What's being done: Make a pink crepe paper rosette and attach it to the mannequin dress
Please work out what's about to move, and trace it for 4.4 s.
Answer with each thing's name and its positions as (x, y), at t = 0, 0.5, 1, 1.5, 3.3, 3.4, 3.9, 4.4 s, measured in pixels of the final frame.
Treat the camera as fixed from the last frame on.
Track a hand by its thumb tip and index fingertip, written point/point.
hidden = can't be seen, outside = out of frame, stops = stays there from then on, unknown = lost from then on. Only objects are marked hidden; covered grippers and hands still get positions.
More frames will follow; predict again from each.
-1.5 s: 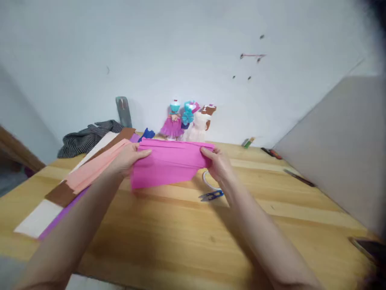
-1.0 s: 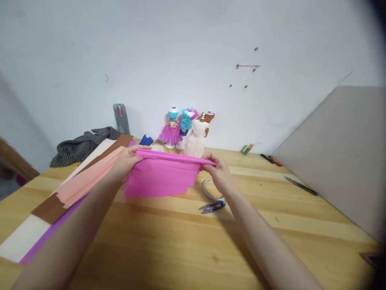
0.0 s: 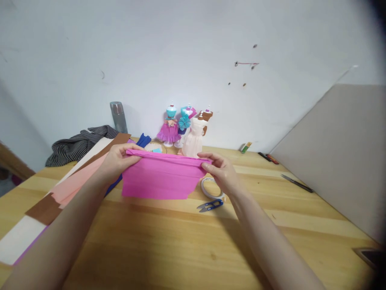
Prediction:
magenta pink crepe paper sheet: (162, 175) (165, 182) (161, 176) (156, 225) (151, 203) (149, 204) (144, 203) (148, 211)
left hand: (143, 156)/(146, 154) (148, 170)/(149, 167) unknown
right hand: (201, 163)/(199, 158) (201, 159)/(203, 162) (199, 167)/(196, 159) (198, 234)/(190, 238) (160, 185)/(160, 190) (157, 185)/(155, 187) (157, 199)/(151, 196) (172, 264)/(158, 245)

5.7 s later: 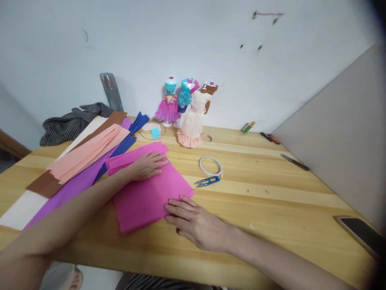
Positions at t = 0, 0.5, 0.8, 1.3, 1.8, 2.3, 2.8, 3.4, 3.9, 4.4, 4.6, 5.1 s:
magenta pink crepe paper sheet: (147, 188) (145, 180) (145, 182) (145, 184) (143, 181) (144, 184) (147, 187) (147, 189) (146, 189) (147, 190) (148, 190) (149, 193)
blue-handled thread snips: (207, 181) (207, 181) (204, 184) (203, 182) (202, 180) (200, 185) (194, 190) (195, 191) (191, 192) (190, 191) (189, 191) (199, 188)
left hand: (161, 171)/(168, 163) (171, 198)/(180, 188) (172, 209)/(180, 192) (169, 222)/(180, 202) (177, 199)/(186, 198) (180, 215)/(187, 196) (183, 227)/(187, 191) (185, 227)/(188, 190) (184, 228)/(187, 191) (185, 229)/(187, 191) (185, 229)/(187, 190) (179, 198)/(178, 171)
right hand: (177, 233)/(163, 219) (193, 210)/(180, 201) (209, 181)/(198, 176) (207, 184)/(201, 179) (203, 182)/(200, 182) (202, 188)/(198, 188) (198, 192)/(201, 194) (197, 194)/(201, 196) (193, 194)/(201, 197) (195, 193)/(203, 195) (194, 194)/(203, 196) (200, 188)/(208, 194)

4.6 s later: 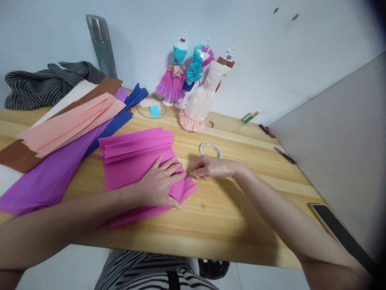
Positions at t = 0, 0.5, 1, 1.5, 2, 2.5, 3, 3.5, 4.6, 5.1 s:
magenta pink crepe paper sheet: (144, 171) (145, 174) (151, 180) (144, 174) (146, 181) (142, 177) (159, 166) (158, 162) (158, 164) (158, 165)
blue-handled thread snips: (192, 175) (202, 173) (200, 173) (198, 166) (184, 219) (180, 192) (169, 212) (181, 202) (201, 182) (201, 182)
left hand: (181, 210)/(185, 173) (178, 181)/(178, 153) (150, 173)/(154, 147) (151, 166)/(156, 144) (150, 159)/(156, 159) (147, 160)/(152, 155) (164, 150)/(180, 140) (165, 184)/(165, 181) (171, 209)/(181, 190) (169, 217)/(185, 196)
right hand: (193, 177)/(202, 180) (201, 172)/(206, 178) (201, 173)/(203, 181) (197, 171)/(193, 167) (178, 214)/(171, 215) (183, 190)/(167, 183) (172, 208)/(160, 201) (178, 206)/(172, 202) (202, 181)/(213, 187) (201, 181)/(211, 188)

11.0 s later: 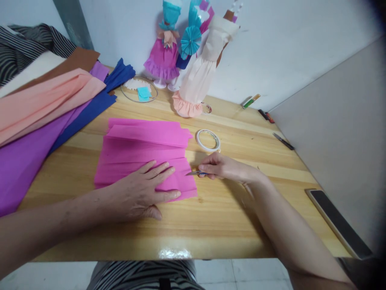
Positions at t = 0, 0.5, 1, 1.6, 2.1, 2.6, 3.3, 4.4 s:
blue-handled thread snips: (197, 172) (195, 174) (189, 174) (189, 174) (189, 174) (197, 177) (196, 176) (184, 175)
right hand: (195, 170)/(210, 177) (192, 172)/(209, 179) (186, 174)/(204, 177) (185, 172)/(203, 177) (186, 172)/(203, 178) (196, 173)/(215, 181) (198, 179)/(193, 170) (194, 178)/(183, 172)

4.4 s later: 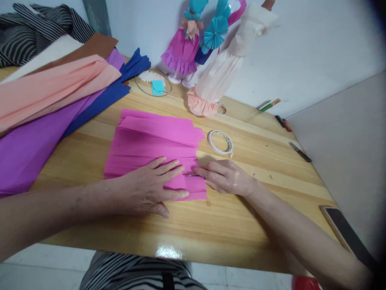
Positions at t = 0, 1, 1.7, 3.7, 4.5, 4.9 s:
blue-handled thread snips: (194, 174) (194, 175) (198, 175) (190, 176) (187, 176) (185, 177)
left hand: (168, 217)/(188, 194) (168, 216)/(188, 193) (169, 216)/(188, 194) (157, 179)/(155, 187) (155, 209)/(173, 191) (154, 214)/(172, 193)
right hand: (205, 179)/(193, 171) (205, 176)/(195, 172) (206, 180)/(198, 170) (202, 178)/(188, 171) (198, 179)/(187, 171) (197, 181)/(184, 172)

